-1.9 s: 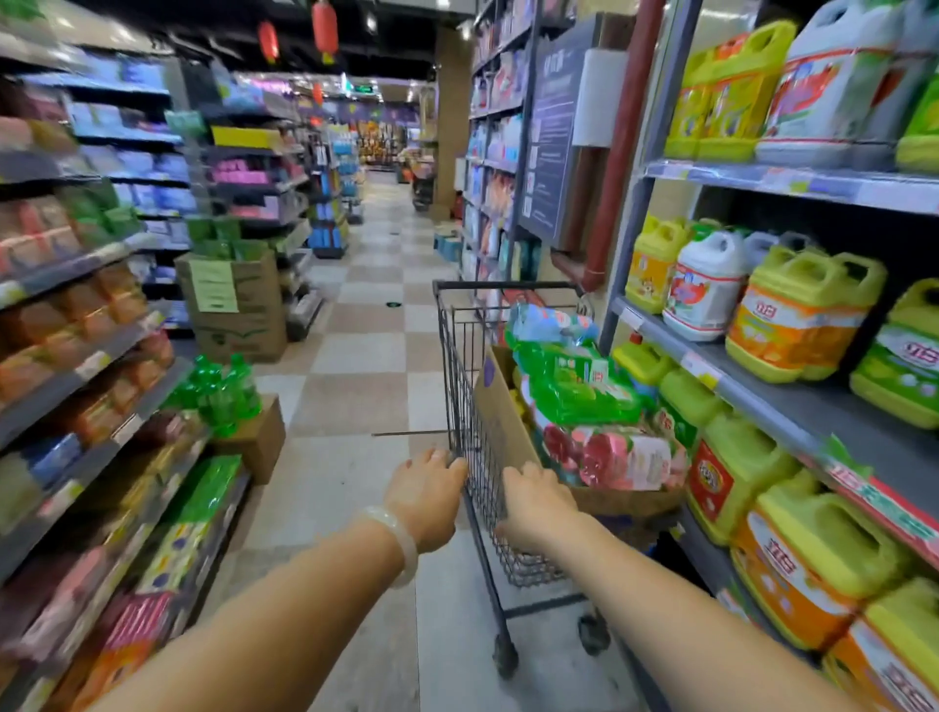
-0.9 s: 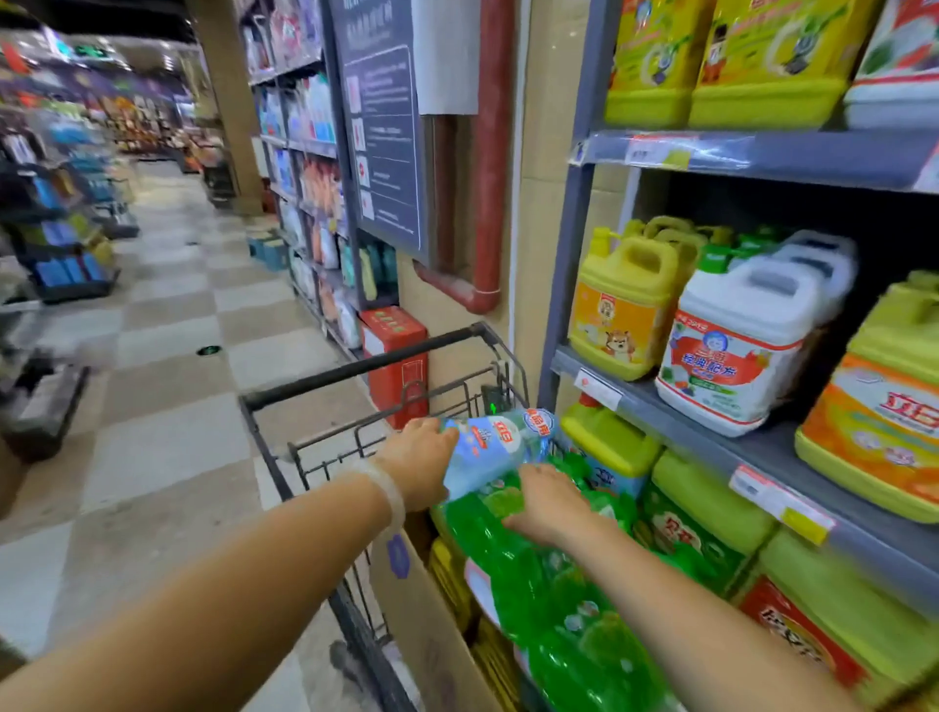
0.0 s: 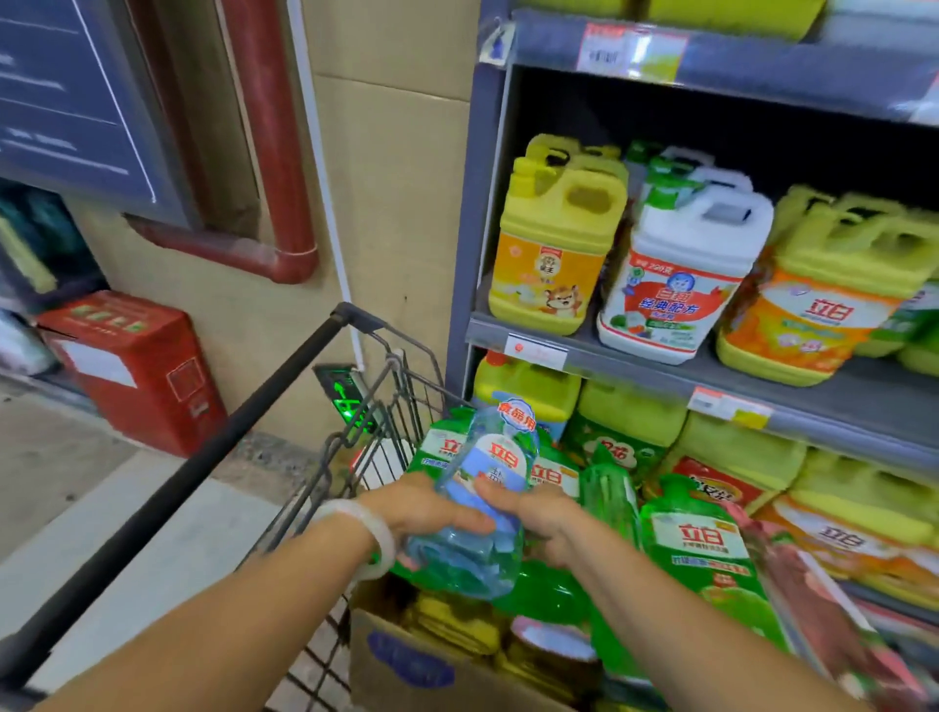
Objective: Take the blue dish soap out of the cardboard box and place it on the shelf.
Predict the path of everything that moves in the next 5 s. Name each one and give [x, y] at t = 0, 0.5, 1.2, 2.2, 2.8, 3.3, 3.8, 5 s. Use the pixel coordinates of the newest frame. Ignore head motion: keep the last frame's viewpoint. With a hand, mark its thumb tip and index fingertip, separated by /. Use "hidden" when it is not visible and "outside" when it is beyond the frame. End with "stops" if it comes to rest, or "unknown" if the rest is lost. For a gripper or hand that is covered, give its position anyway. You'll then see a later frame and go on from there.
blue dish soap pump bottle: [481, 502] [656, 449] outside hidden outside outside outside outside
left hand: [493, 528]/[474, 518] [669, 553]/[660, 498] outside unknown
right hand: [469, 494]/[475, 500] [652, 503]/[680, 449] outside unknown

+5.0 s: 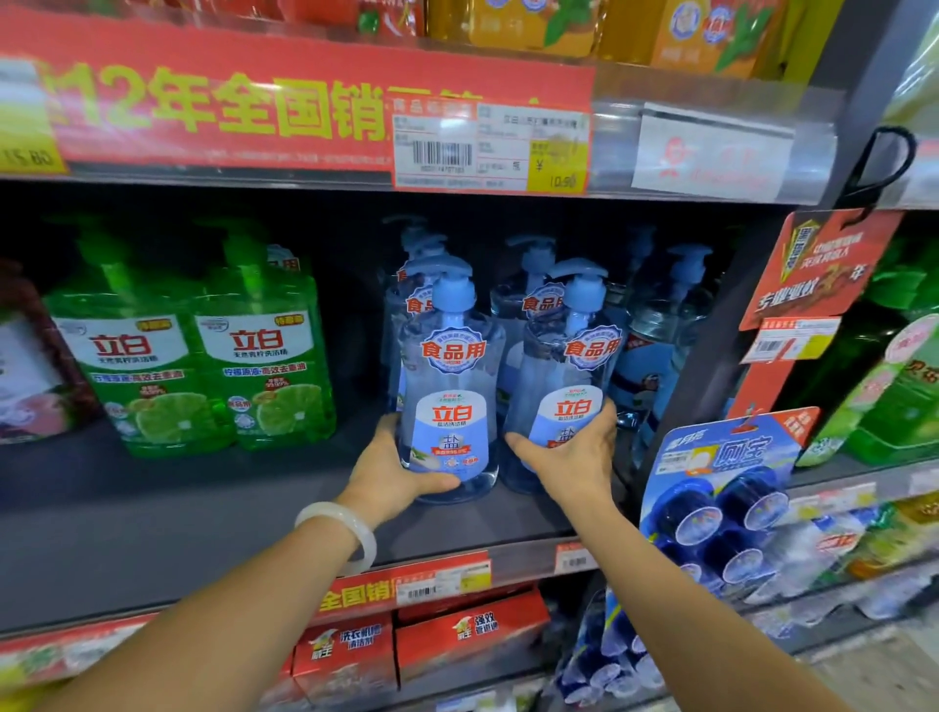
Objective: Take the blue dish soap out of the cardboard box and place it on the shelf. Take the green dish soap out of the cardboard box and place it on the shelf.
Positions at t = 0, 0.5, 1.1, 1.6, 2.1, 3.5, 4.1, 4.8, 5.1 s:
left hand: [457, 484]/[420, 422] [454, 488]/[419, 425] [444, 496]/[424, 429] [410, 539]/[375, 466] outside unknown
right hand: [507, 436]/[599, 395] [507, 438]/[600, 396] [511, 448]/[602, 403] [436, 560]/[484, 485] outside unknown

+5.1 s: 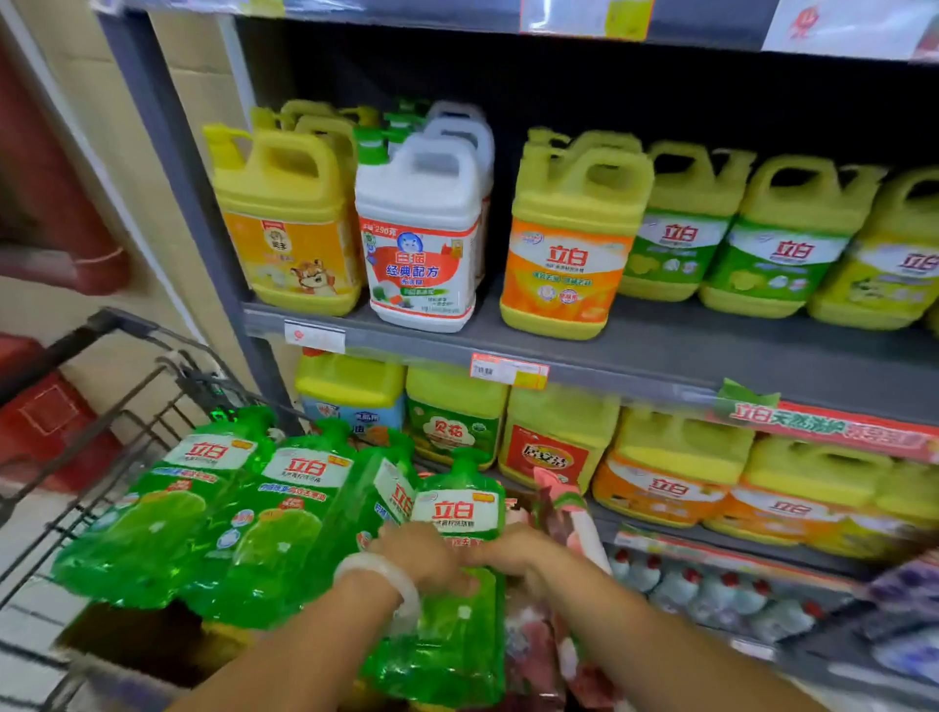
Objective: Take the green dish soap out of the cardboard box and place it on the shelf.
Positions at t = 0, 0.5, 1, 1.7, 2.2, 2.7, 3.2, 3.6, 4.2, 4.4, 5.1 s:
green dish soap pump bottle: [448, 580] [458, 585] [671, 583] hidden hidden outside outside outside outside outside outside
left hand: [481, 582]/[434, 545] [491, 593]/[446, 546] [670, 630]/[666, 562] unknown
right hand: [455, 555]/[466, 542] [445, 577]/[466, 559] [652, 569]/[718, 525] outside unknown

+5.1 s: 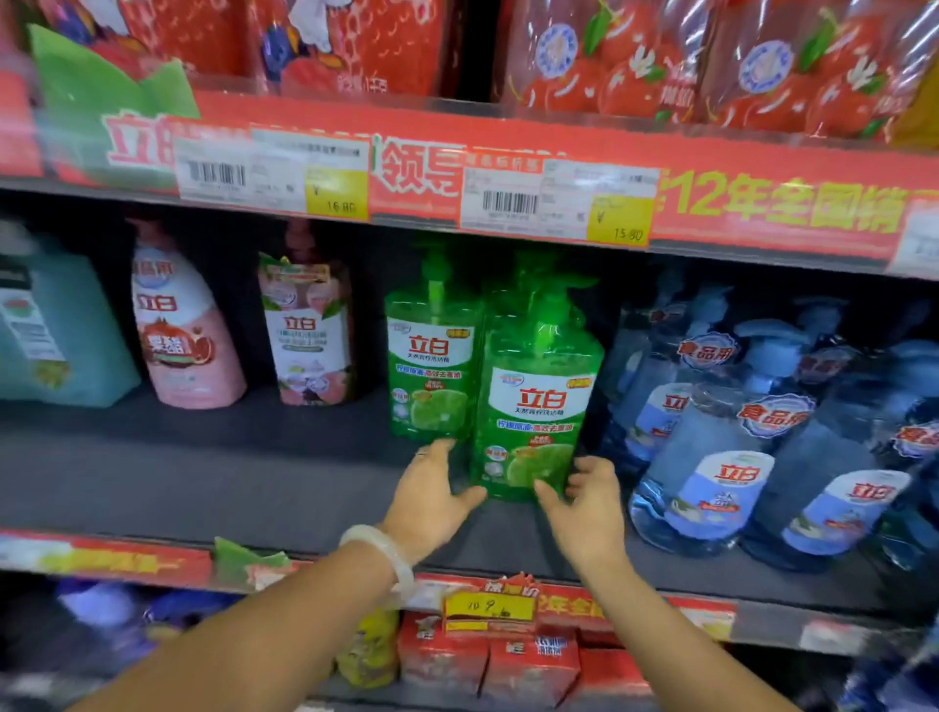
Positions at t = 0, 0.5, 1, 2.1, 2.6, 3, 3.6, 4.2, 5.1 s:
left hand: [483, 484]/[454, 432] [250, 573]/[231, 498] unknown
right hand: [533, 485]/[570, 465] [251, 565]/[251, 496] outside unknown

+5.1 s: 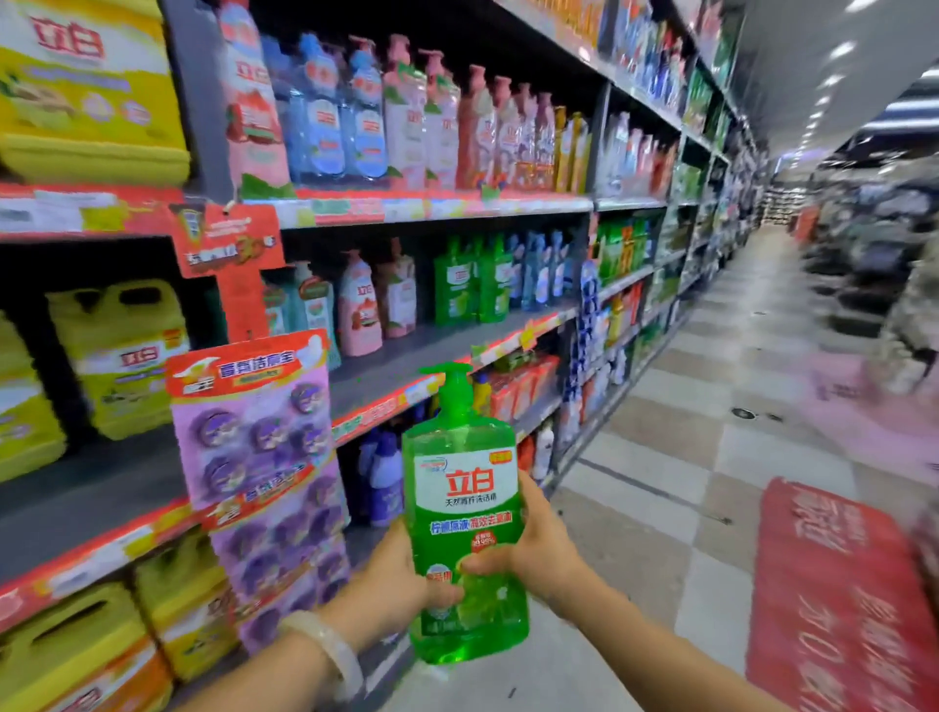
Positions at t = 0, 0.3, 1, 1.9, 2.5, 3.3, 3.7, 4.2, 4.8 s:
green dish soap pump bottle: [464, 531] [514, 403] [513, 303] [471, 297] [468, 295] [464, 297] [468, 294] stops
left hand: [461, 602]/[450, 531] [514, 437]/[499, 397] [520, 325]/[502, 301] [482, 314]/[462, 294] [479, 313]/[455, 295] [478, 311]/[458, 307] [490, 317]/[467, 311] [489, 340]/[461, 333] [406, 655]/[337, 664]
right hand: [465, 575]/[484, 479] [517, 425]/[530, 373] [521, 314]/[523, 283] [480, 306]/[485, 303] [481, 301]/[492, 309] [494, 307]/[506, 290] [500, 308]/[512, 298] [483, 346]/[470, 337] [395, 600]/[345, 602]

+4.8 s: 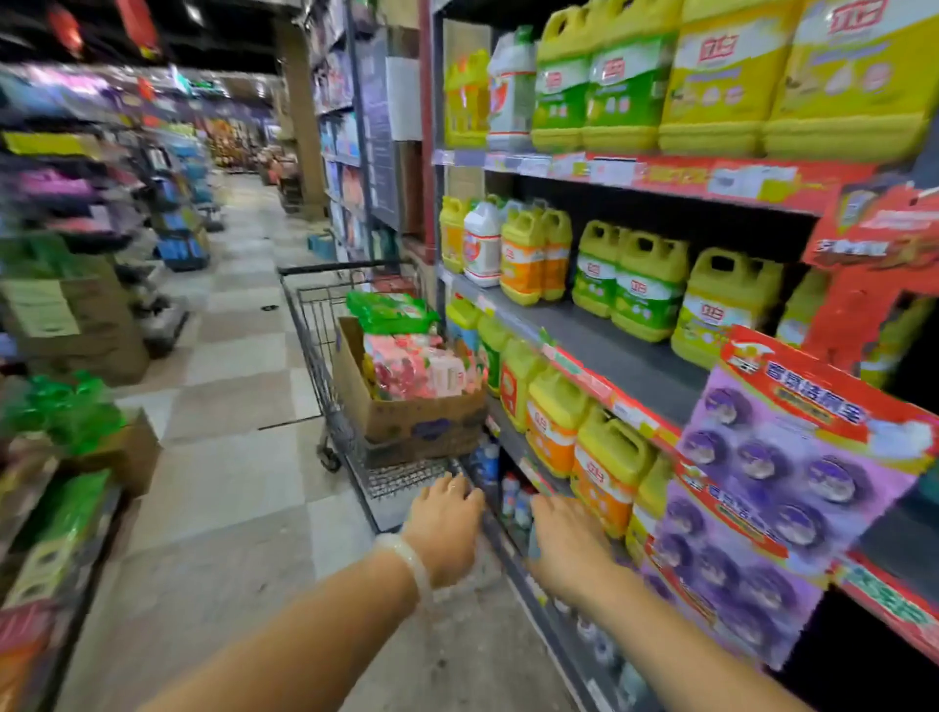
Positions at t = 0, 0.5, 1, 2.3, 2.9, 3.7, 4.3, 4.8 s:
green dish soap pump bottle: [396, 319] [396, 319] [396, 319] [397, 317] [443, 326] outside hidden hidden
left hand: [471, 534]/[478, 483] [371, 390]/[369, 365] [368, 329]/[366, 315] [389, 314]/[395, 311] [408, 333]/[438, 318] outside/[926, 691] unknown
right hand: [525, 549]/[530, 506] [394, 388]/[402, 359] [389, 335]/[404, 325] [390, 307]/[403, 320] [417, 325]/[453, 320] outside unknown

